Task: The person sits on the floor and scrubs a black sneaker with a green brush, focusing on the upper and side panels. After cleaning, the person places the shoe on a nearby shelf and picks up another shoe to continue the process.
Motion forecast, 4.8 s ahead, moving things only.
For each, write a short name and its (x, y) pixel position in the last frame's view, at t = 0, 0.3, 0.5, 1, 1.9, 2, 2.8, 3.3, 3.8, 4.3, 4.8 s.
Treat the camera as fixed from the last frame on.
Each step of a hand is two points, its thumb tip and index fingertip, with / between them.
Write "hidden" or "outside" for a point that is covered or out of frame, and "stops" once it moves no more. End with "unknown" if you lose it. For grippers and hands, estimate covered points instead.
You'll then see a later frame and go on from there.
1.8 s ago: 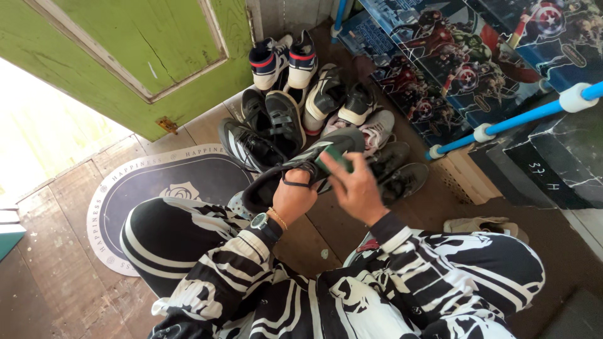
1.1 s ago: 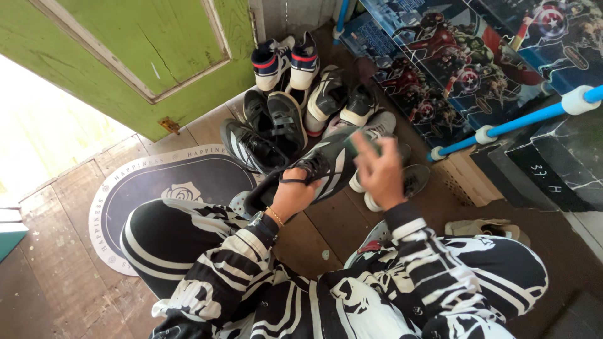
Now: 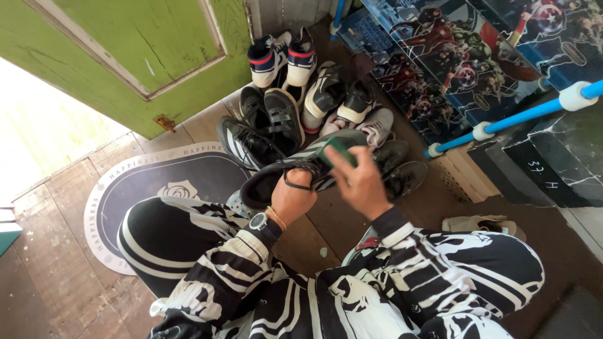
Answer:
green shoe brush: (337, 153) (383, 131) (332, 160) (355, 142) (356, 144) (380, 136) (369, 136) (386, 135) (365, 139) (389, 156) (346, 158)
right hand: (334, 172)/(329, 149) (376, 142)/(383, 117) (331, 177)/(326, 153) (349, 159)/(351, 132) (352, 160)/(348, 135) (372, 149)/(373, 125) (365, 147)/(370, 120) (374, 144)/(379, 119) (359, 154)/(362, 127) (364, 154)/(374, 149) (337, 164)/(347, 157)

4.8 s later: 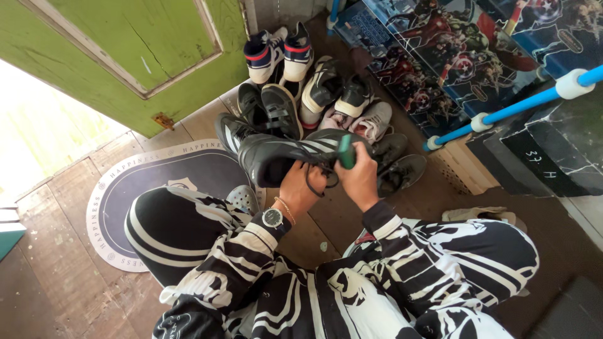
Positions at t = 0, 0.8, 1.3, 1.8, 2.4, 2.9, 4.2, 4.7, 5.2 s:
black sneaker with white stripes: (305, 153) (332, 141) (334, 142) (332, 145) (317, 140) (315, 158) (305, 158) stops
green shoe brush: (346, 152) (374, 154) (377, 156) (378, 157) (383, 145) (354, 141) (351, 138) (338, 154) (350, 135)
left hand: (318, 180)/(319, 175) (324, 151)/(316, 145) (342, 169)/(325, 151) (325, 142)/(331, 156) (320, 149)/(316, 173) (307, 161)/(307, 167) (306, 166)/(313, 167) (300, 167)/(307, 172) (299, 165)/(300, 172)
right hand: (337, 159)/(347, 151) (354, 151)/(366, 146) (354, 153)/(368, 149) (356, 151)/(369, 147) (361, 147)/(372, 143) (355, 163)/(350, 134) (353, 160)/(338, 137) (339, 174)/(329, 150) (352, 159)/(347, 133)

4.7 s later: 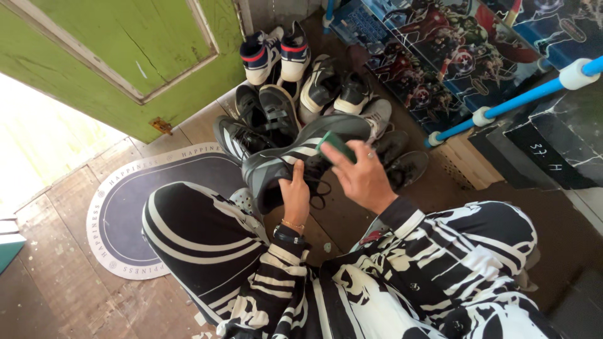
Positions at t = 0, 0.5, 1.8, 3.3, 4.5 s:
green shoe brush: (336, 149) (348, 129) (332, 151) (348, 137) (381, 124)
left hand: (299, 164)/(305, 169) (297, 162)/(299, 169) (300, 165)/(302, 174) (318, 168)/(321, 172) (311, 166)/(315, 175)
right hand: (338, 169)/(327, 145) (350, 154)/(345, 127) (337, 171)/(321, 149) (351, 153)/(340, 130) (379, 141)/(369, 116)

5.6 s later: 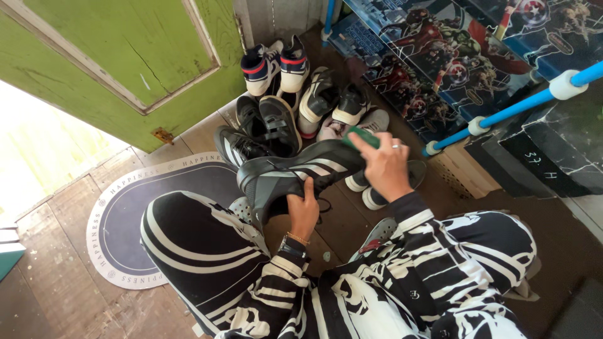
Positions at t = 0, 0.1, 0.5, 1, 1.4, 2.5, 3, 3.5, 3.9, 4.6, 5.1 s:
green shoe brush: (362, 139) (379, 137) (345, 150) (340, 153) (376, 135) (351, 147) (336, 161) (337, 159) (380, 135) (376, 132) (366, 142)
left hand: (311, 178)/(313, 189) (307, 179)/(311, 184) (311, 179)/(315, 187) (308, 178)/(312, 199) (295, 177)/(296, 192) (292, 177)/(289, 190) (291, 180)/(289, 186) (292, 180)/(290, 184) (289, 178)/(287, 185) (292, 179)/(291, 189) (295, 179)/(295, 192)
right hand: (369, 154)/(351, 135) (382, 150)/(366, 129) (353, 168)/(335, 149) (347, 169)/(334, 147) (370, 155)/(361, 129) (356, 163)/(340, 142) (343, 178)/(323, 161) (340, 179)/(328, 158) (379, 152)/(370, 126) (369, 152)/(366, 126) (367, 158)/(355, 139)

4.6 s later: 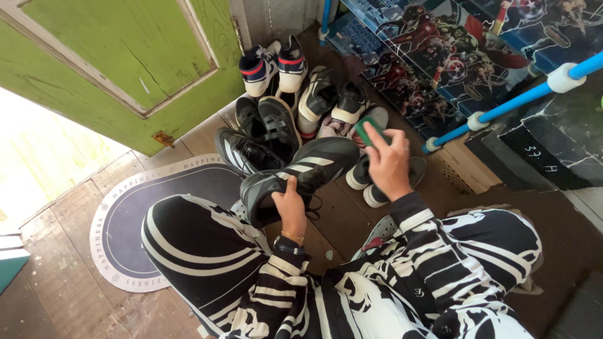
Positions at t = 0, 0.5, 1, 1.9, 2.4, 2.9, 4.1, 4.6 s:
green shoe brush: (373, 131) (363, 141) (342, 152) (370, 136) (371, 140) (349, 147) (339, 155) (327, 167)
left hand: (291, 179)/(290, 189) (293, 180)/(294, 193) (303, 179)/(307, 187) (299, 178)/(304, 188) (296, 178)/(300, 186) (295, 178)/(295, 192) (293, 179)/(292, 193) (298, 178)/(301, 194)
right hand: (367, 151)/(363, 125) (365, 157)/(352, 139) (345, 169)/(331, 150) (369, 155)/(363, 128) (369, 157)/(360, 132) (352, 165)/(339, 142) (342, 174)/(329, 155) (332, 184)/(318, 164)

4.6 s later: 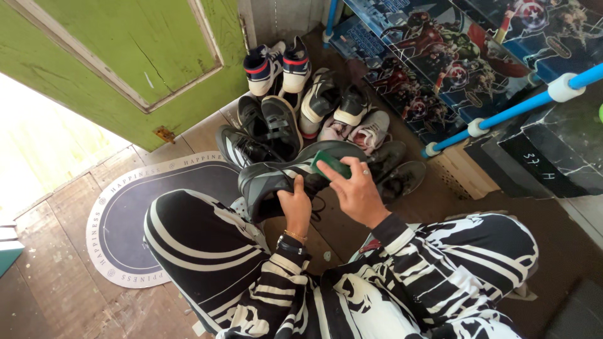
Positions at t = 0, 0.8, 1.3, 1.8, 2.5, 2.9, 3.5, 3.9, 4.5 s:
green shoe brush: (331, 166) (345, 153) (335, 159) (362, 140) (341, 154) (375, 137) (367, 141) (328, 171) (335, 164)
left hand: (300, 176)/(303, 192) (306, 177)/(311, 194) (304, 175)/(308, 197) (303, 175)/(309, 185) (302, 184)/(299, 175) (291, 176)/(294, 191) stops
right hand: (335, 183)/(322, 163) (347, 169)/(334, 150) (340, 174)/(328, 154) (364, 155)/(358, 131) (343, 174)/(334, 152) (371, 156)/(363, 132) (365, 158)/(359, 136) (332, 183)/(320, 167) (337, 181)/(329, 160)

